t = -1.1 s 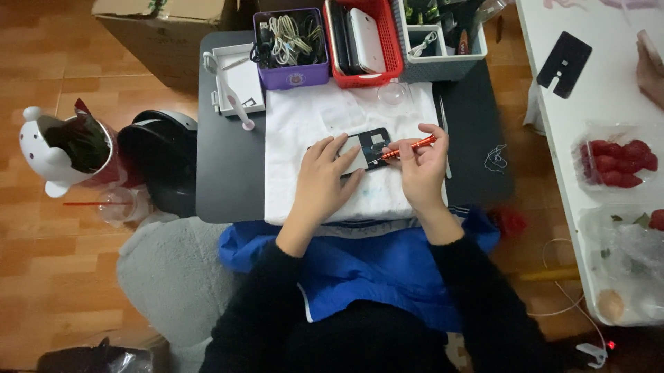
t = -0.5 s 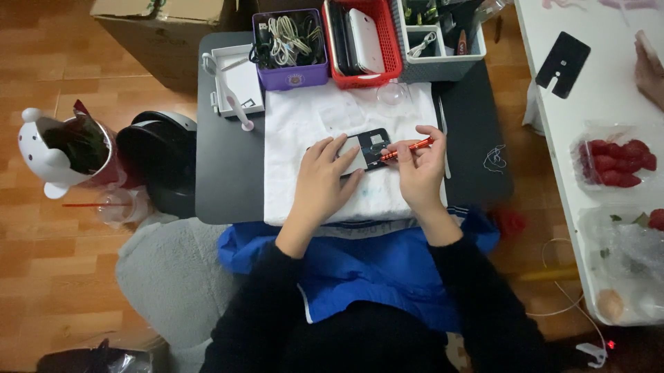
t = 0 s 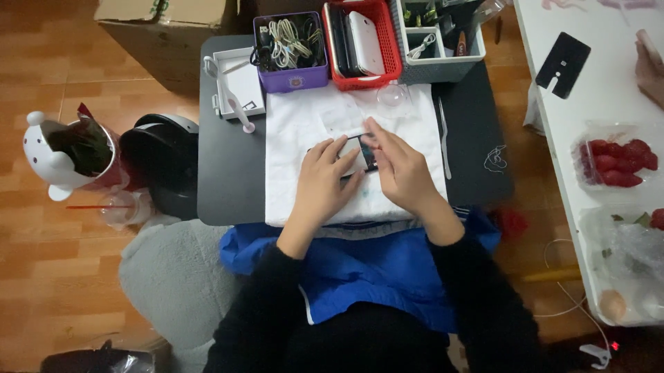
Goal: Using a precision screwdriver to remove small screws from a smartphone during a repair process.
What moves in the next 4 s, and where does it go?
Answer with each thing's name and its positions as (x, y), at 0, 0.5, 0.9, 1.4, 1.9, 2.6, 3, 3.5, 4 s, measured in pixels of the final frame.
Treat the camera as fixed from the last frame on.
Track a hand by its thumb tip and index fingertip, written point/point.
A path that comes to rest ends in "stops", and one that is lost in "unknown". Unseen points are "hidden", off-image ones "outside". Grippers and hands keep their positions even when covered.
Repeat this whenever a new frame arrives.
red precision screwdriver: (378, 148) (375, 153) (374, 154) (373, 148) (374, 153) (372, 145) (373, 148) (354, 111) (349, 115)
right hand: (374, 148)/(364, 121) (368, 142)/(364, 121) (370, 141)/(364, 121) (365, 143)/(367, 119) (376, 143)/(363, 116) (367, 145)/(364, 120) (374, 146)/(368, 120) (353, 98)/(360, 78) (349, 104)/(351, 85)

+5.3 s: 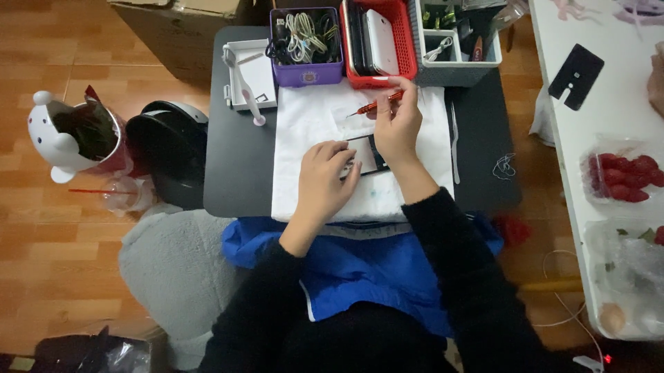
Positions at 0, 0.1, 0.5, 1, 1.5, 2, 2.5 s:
red precision screwdriver: (378, 104) (378, 104) (380, 103) (379, 114) (371, 120) stops
left hand: (359, 163)/(355, 153) (359, 164)/(354, 153) (359, 163)/(354, 153) (347, 155)/(342, 141) (349, 155)/(346, 150) (349, 155)/(346, 151) (348, 154)/(347, 157)
right hand: (383, 94)/(391, 78) (382, 93)/(391, 78) (386, 92)/(396, 78) (387, 97)/(394, 80) (377, 101)/(384, 84) (374, 103)/(381, 86) (368, 106)/(375, 90)

